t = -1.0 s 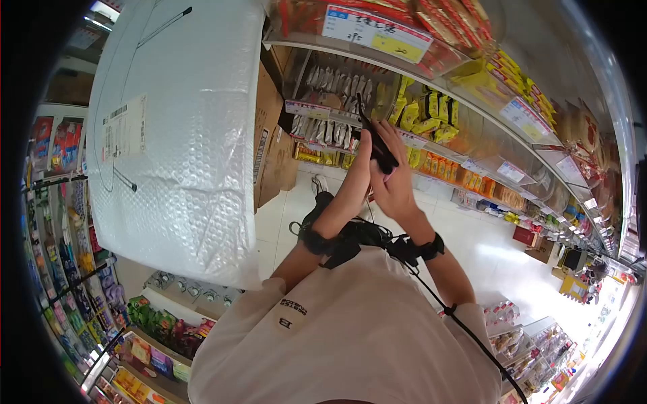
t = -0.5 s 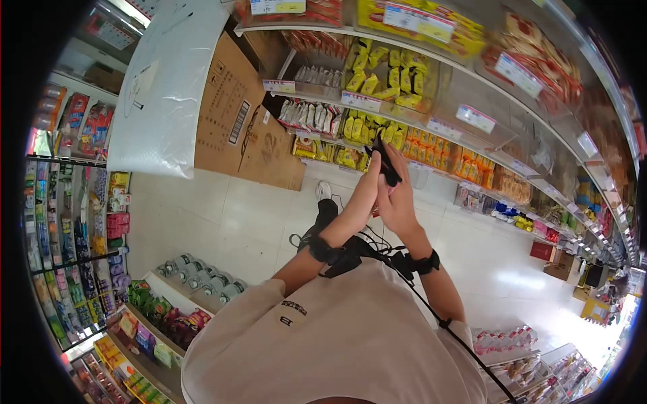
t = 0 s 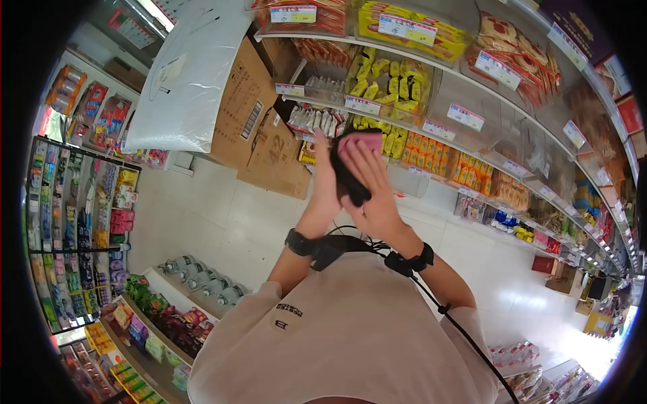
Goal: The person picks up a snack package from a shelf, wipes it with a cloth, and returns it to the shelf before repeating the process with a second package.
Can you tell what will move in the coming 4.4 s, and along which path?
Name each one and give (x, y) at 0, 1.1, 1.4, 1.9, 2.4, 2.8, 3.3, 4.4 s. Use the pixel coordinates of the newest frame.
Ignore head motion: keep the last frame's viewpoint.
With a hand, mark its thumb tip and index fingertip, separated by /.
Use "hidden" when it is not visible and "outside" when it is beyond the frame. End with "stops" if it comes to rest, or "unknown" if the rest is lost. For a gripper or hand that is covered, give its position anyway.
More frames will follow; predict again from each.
round rice cracker packet with red edges: hidden (323, 130) (353, 118) (365, 105) (376, 95) (383, 87) (392, 85) (417, 2)
pink and black cloth: (355, 162) (333, 136) (367, 104) (406, 87) (399, 66) (409, 91) (422, 99) (424, 118)
left hand: (317, 132)/(360, 133) (294, 105)/(313, 106) (336, 86)/(345, 84) (381, 71)/(405, 80) (374, 60)/(386, 65) (379, 53)/(387, 61) (384, 63)/(384, 60) (415, 2)/outside
right hand: (345, 196)/(347, 155) (317, 128)/(322, 115) (354, 123)/(359, 88) (397, 109)/(398, 79) (396, 76)/(396, 57) (399, 81)/(400, 74) (420, 92)/(415, 84) (427, 107)/(420, 108)

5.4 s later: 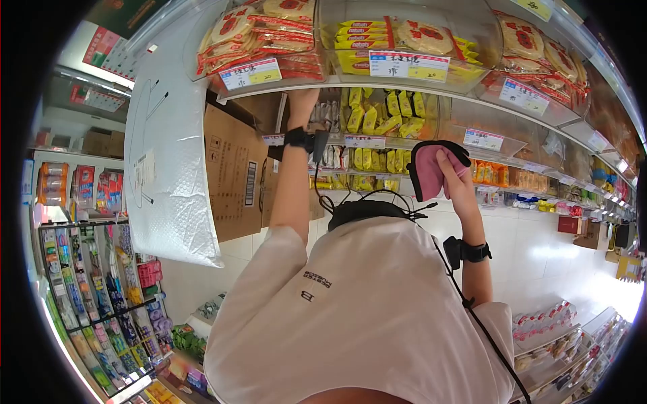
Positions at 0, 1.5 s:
left hand: (317, 81)/(315, 80) (330, 73)/(317, 65)

